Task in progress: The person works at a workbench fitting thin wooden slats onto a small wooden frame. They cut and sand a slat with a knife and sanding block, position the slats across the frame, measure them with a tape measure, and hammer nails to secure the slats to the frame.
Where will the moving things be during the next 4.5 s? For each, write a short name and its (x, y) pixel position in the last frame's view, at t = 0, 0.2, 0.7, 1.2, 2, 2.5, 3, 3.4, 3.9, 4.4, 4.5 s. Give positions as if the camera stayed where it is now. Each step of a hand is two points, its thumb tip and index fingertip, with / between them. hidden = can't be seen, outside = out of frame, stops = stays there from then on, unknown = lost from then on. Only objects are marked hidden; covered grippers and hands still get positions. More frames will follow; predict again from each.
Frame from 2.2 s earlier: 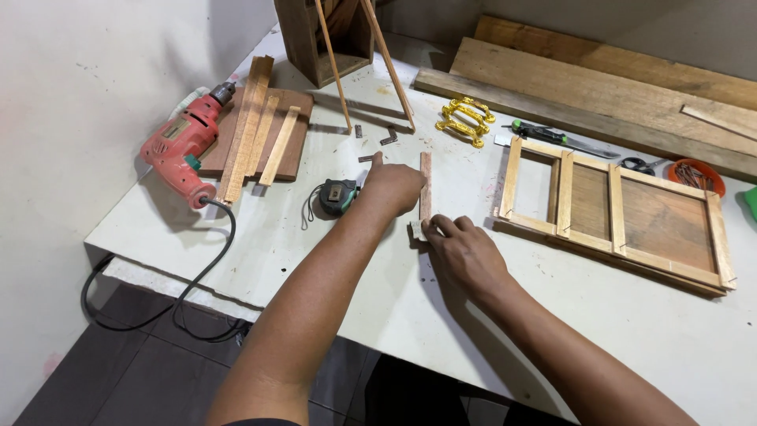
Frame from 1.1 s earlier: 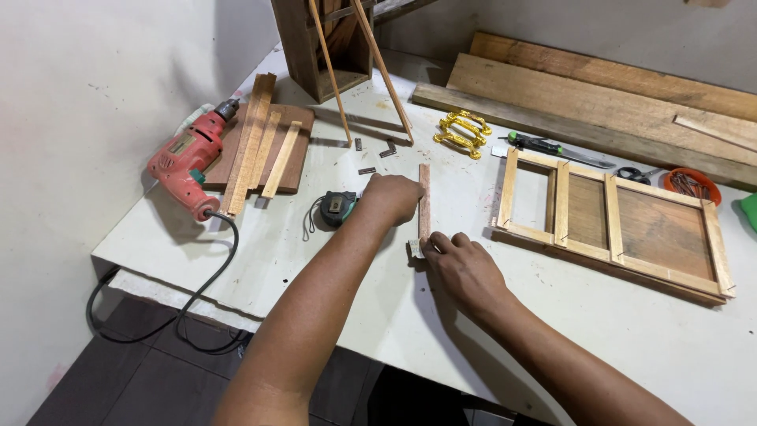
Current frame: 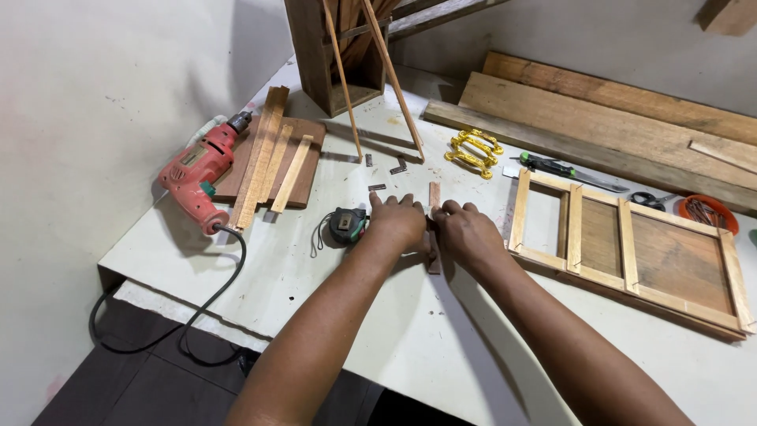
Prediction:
folded brown sandpaper: (433, 221) (428, 192) (435, 252) (427, 193) (433, 234) (429, 206) (432, 231) (427, 190) (435, 243) (427, 186) (426, 193)
left hand: (427, 255)/(416, 208) (430, 262)/(414, 211) (429, 258)/(412, 207) (432, 262)/(416, 224) (426, 252)/(415, 224) (429, 258)/(420, 217) (426, 253)/(416, 223) stops
right hand: (442, 228)/(439, 220) (440, 202)/(433, 196) (441, 260)/(440, 246) (443, 200)/(436, 195) (439, 246)/(438, 231) (444, 218)/(438, 206) (440, 235)/(440, 223) (443, 202)/(439, 193) (441, 254)/(443, 246) (441, 199)/(438, 191) (442, 207)/(440, 199)

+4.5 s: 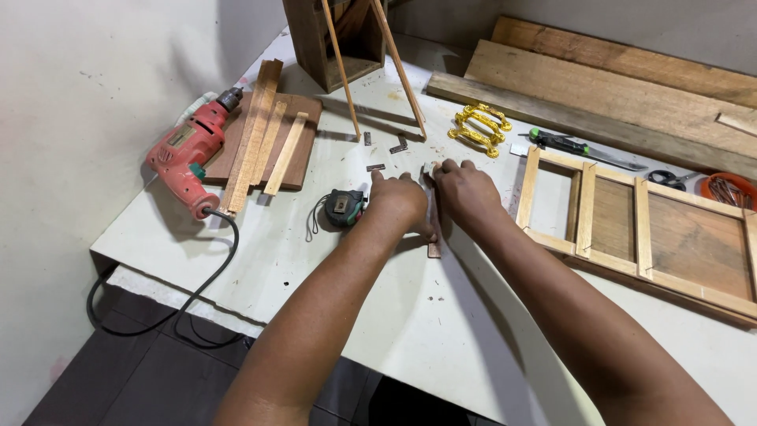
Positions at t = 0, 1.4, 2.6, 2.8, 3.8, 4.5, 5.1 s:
short thin wooden slat: (434, 211) (435, 202) (448, 224) (443, 216) (443, 201) (549, 200) (707, 243)
folded brown sandpaper: (427, 174) (426, 233) hidden hidden (537, 285) stops
left hand: (431, 243)/(415, 204) (403, 194)/(429, 180) (486, 242)/(483, 236) (451, 229)/(438, 216) (431, 217)/(429, 197) (541, 239)/(532, 220) (701, 263)/(685, 242)
right hand: (444, 189)/(442, 181) (444, 247)/(444, 234) (506, 278)/(502, 254) (471, 258)/(465, 239) (446, 236)/(439, 218) (551, 221)/(542, 222) (701, 256)/(702, 234)

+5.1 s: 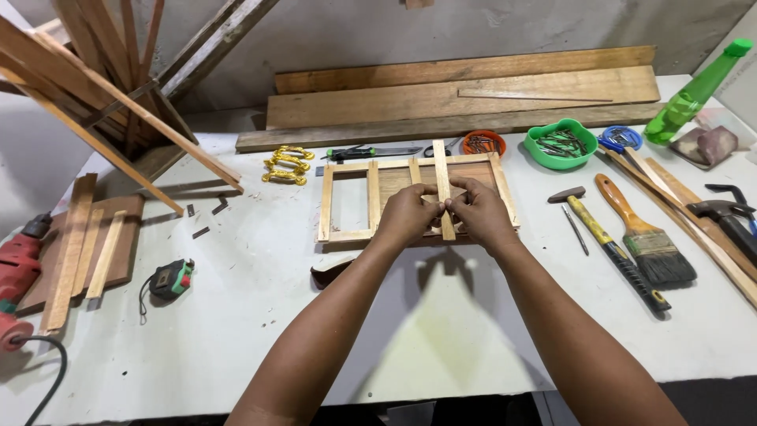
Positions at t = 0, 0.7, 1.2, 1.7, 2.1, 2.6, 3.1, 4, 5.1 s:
knife with green and black handle: (371, 153) (371, 153) (371, 153) (371, 153) (371, 153) (371, 153) (371, 153) (384, 152) (449, 165)
left hand: (445, 205)/(437, 194) (458, 205)/(450, 200) (457, 205)/(448, 202) (456, 203)/(448, 201) (451, 197)/(445, 188) (392, 214)/(387, 198) (353, 218)/(349, 201) (369, 140)/(372, 136) (446, 180)/(437, 172)
right hand: (448, 200)/(449, 183) (466, 201)/(464, 186) (465, 203)/(463, 189) (465, 201)/(464, 187) (459, 195)/(458, 180) (394, 206)/(394, 191) (358, 212)/(359, 199) (383, 147)/(383, 133) (447, 163)/(453, 155)

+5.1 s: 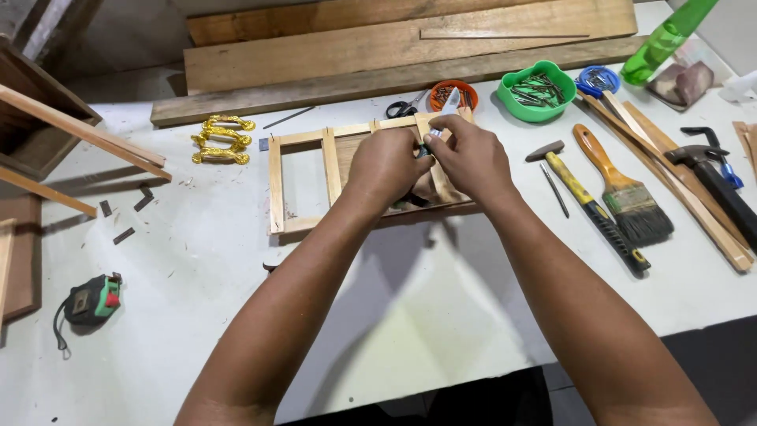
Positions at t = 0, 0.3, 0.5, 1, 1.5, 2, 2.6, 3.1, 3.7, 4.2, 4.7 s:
short thin wooden slat: (435, 161) (435, 161) (440, 168) (399, 156) (402, 196) (326, 205) (160, 280) (142, 278) (137, 279) (142, 282) (148, 282)
knife with green and black handle: (431, 142) (477, 178) (489, 188) (484, 193) (481, 198) (408, 203) (234, 253) (210, 245) (211, 265) (212, 260) (211, 259)
left hand: (429, 161)/(418, 151) (469, 192)/(469, 177) (449, 212)/(453, 208) (442, 192)/(447, 174) (455, 187)/(451, 182) (382, 196)/(382, 185) (206, 250)/(198, 245) (181, 245)/(172, 243) (174, 253)/(168, 249) (182, 255)/(177, 250) (181, 249)/(180, 248)
right hand: (428, 140)/(434, 129) (478, 164)/(459, 156) (489, 177)/(481, 147) (479, 184)/(479, 156) (472, 190)/(474, 158) (398, 196)/(393, 161) (210, 254)/(205, 222) (190, 251)/(179, 220) (195, 259)/(180, 239) (192, 249)/(185, 241) (193, 250)/(188, 238)

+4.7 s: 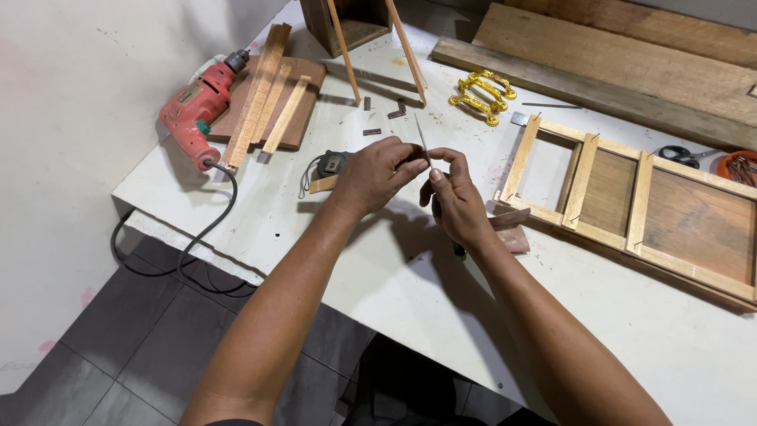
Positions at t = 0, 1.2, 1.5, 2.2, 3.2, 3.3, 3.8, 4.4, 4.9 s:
short thin wooden slat: (367, 174) (377, 168) (402, 157) (393, 144) (361, 157) (361, 159) stops
knife with green and black handle: (436, 185) (443, 178) (441, 185) (455, 170) (432, 182) (432, 183) (425, 175) stops
left hand: (427, 164)/(417, 161) (432, 153)/(425, 142) (411, 112)/(401, 97) (426, 188)/(425, 161) (418, 159)/(391, 162) stops
right hand: (436, 169)/(430, 156) (444, 152)/(436, 145) (413, 183)/(437, 140) (431, 169)/(451, 127) (431, 172)/(423, 145) (430, 170)/(423, 147) (419, 160)/(418, 155) (420, 163)/(414, 151) (420, 166)/(416, 149)

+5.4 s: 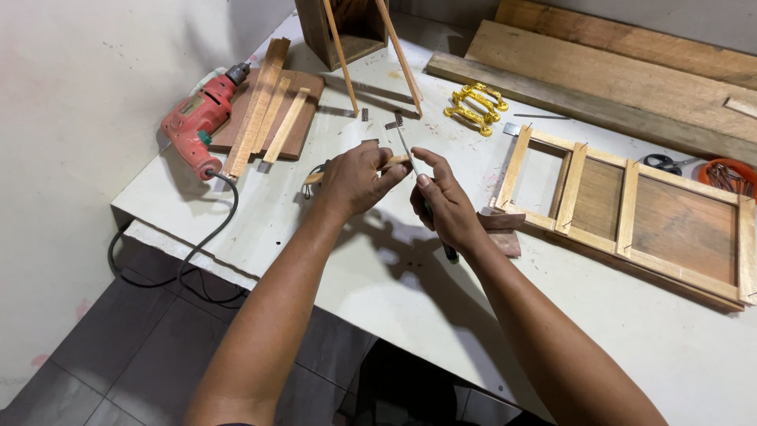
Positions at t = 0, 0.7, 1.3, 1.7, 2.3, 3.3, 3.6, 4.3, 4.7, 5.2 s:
short thin wooden slat: (357, 169) (360, 172) (362, 176) (362, 175) (361, 172) (362, 177) (352, 171) (363, 179) (382, 169) (467, 188)
knife with green and black handle: (423, 191) (423, 186) (422, 184) (422, 190) (422, 186) (420, 181) (428, 189) (429, 203) (425, 203) (452, 249)
left hand: (410, 167)/(385, 177) (410, 166)/(388, 177) (409, 163)/(390, 182) (410, 164)/(387, 186) (407, 162)/(384, 181) (410, 170)/(386, 188) (406, 174)/(383, 163) (396, 185)/(394, 166) (414, 171)/(413, 148) (509, 203)/(501, 181)
right hand: (422, 177)/(412, 155) (420, 172)/(410, 154) (418, 172)/(411, 157) (423, 177)/(410, 157) (421, 171)/(409, 156) (420, 164)/(411, 163) (414, 178)/(423, 158) (418, 204)/(420, 187) (421, 203)/(431, 187) (526, 206)/(529, 198)

